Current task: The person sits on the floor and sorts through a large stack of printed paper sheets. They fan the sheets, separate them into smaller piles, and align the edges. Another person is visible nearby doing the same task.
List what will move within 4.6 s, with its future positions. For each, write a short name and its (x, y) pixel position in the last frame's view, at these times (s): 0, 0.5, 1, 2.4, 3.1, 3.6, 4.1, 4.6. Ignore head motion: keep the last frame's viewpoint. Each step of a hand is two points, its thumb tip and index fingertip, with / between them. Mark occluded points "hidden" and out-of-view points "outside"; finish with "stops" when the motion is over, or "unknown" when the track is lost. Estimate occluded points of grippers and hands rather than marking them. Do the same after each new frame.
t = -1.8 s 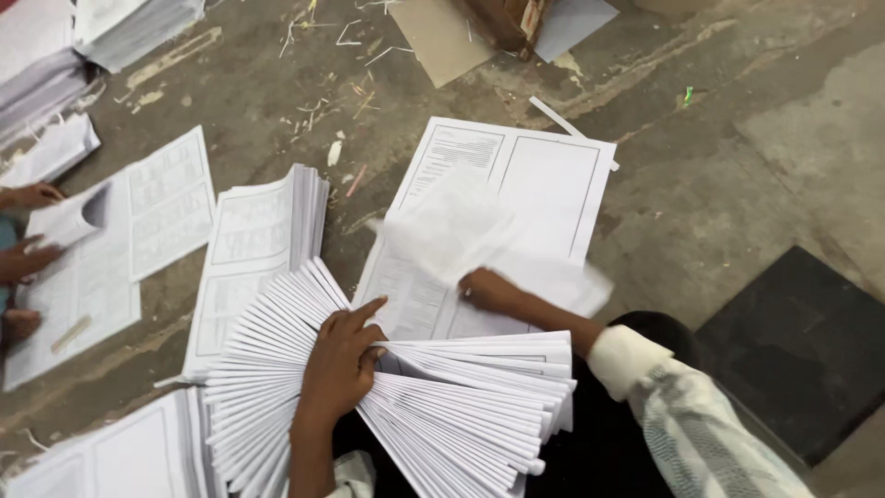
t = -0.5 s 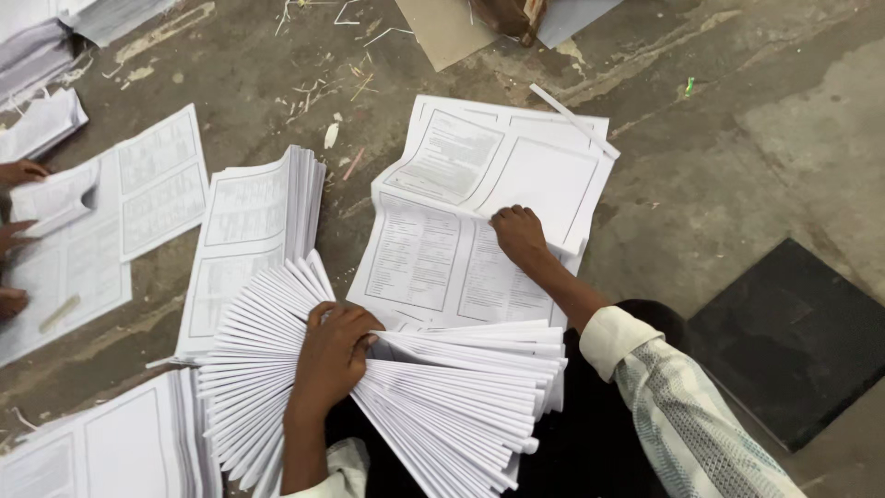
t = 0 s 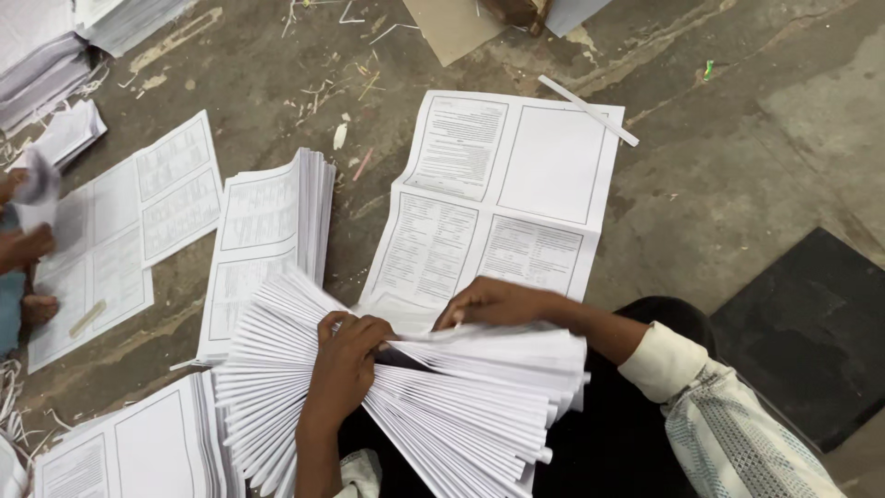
large printed sheet: hidden hidden hidden hidden (505, 195) (471, 226) (450, 330) hidden
right hand: (451, 322)/(439, 330) (504, 232)/(508, 216) (565, 191)/(589, 191) (527, 203)/(531, 200) (479, 250)/(469, 241) (492, 235)/(488, 226) (452, 356)/(446, 348) (471, 328)/(466, 334)

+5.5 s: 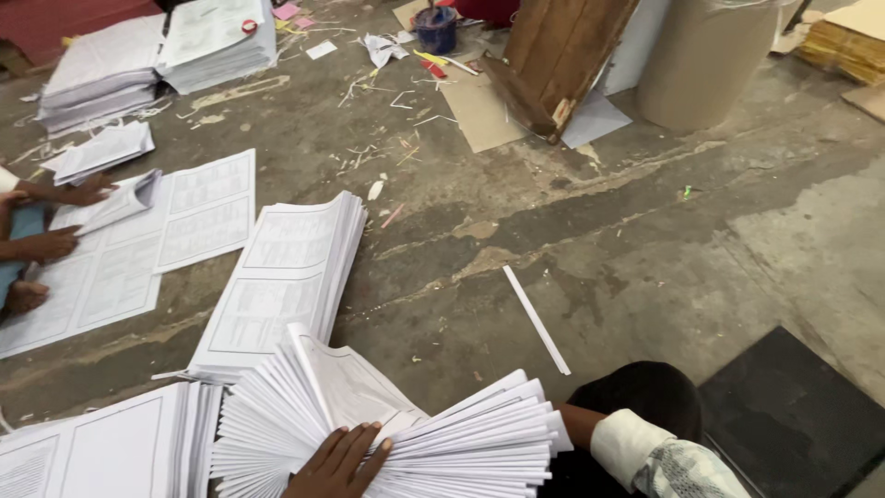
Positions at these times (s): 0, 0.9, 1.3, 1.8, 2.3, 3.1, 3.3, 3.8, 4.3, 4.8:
thick bundle of printed sheets: (387, 436) (403, 396) (403, 389) (414, 384) (427, 393) (421, 200) (454, 233) (483, 288) (487, 291) (486, 302)
left hand: (373, 476)/(383, 437) (416, 401)/(419, 344) (404, 386)/(405, 374) (362, 362)/(375, 343) (289, 355)/(300, 342) (339, 154)/(271, 136) (431, 319)/(386, 313) (443, 341)/(437, 343) (450, 345)/(444, 354) (448, 354)/(439, 350)
right hand: (504, 425)/(500, 424) (515, 288)/(501, 260) (391, 425)/(376, 321) (478, 421)/(478, 372) (508, 436)/(488, 377) (537, 313)/(541, 291) (538, 315)/(544, 303) (537, 329)/(552, 331) (546, 333)/(555, 326) (540, 334)/(551, 339)

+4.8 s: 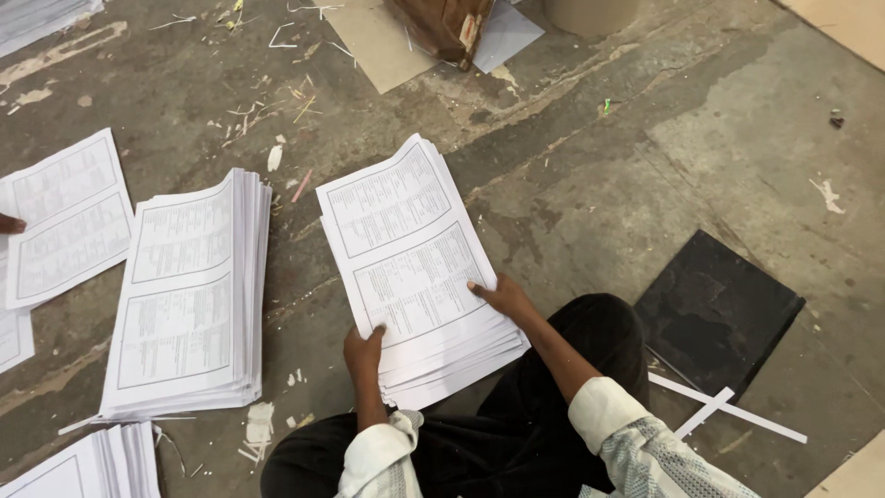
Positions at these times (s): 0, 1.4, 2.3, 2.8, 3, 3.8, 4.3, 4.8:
thick bundle of printed sheets: (412, 263) (406, 259) (461, 266) (444, 248) (435, 244) (416, 244) (430, 250) (411, 287)
left hand: (382, 326)/(372, 323) (334, 349)/(303, 327) (397, 378)/(353, 344) (379, 353)/(359, 324) (379, 352)/(372, 329) (377, 343)/(375, 332) (397, 358)/(356, 334) (475, 380)/(366, 342)
right hand: (473, 286)/(484, 287) (498, 282)/(492, 247) (516, 304)/(522, 244) (498, 293)/(489, 254) (494, 271)/(486, 245) (487, 265)/(482, 254) (489, 302)/(489, 269) (446, 387)/(431, 329)

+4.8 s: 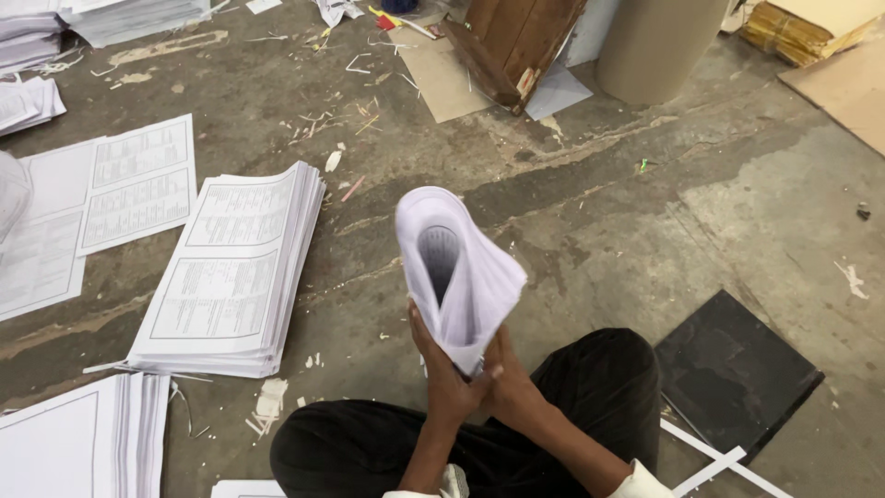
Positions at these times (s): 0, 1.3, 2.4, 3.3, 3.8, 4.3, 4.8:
thick bundle of printed sheets: (456, 277) (446, 287) (466, 261) (459, 234) (454, 319) (448, 302) (456, 303)
left hand: (502, 366)/(412, 315) (484, 316)/(396, 319) (497, 335)/(403, 315) (395, 302)/(396, 297) (455, 340)/(461, 339) (454, 343)/(457, 339) (350, 347)/(361, 335)
right hand: (470, 378)/(467, 318) (367, 233)/(344, 190) (557, 236)/(563, 193) (523, 240)/(527, 228) (432, 300)/(417, 290) (526, 285)/(544, 271) (537, 291)/(553, 274)

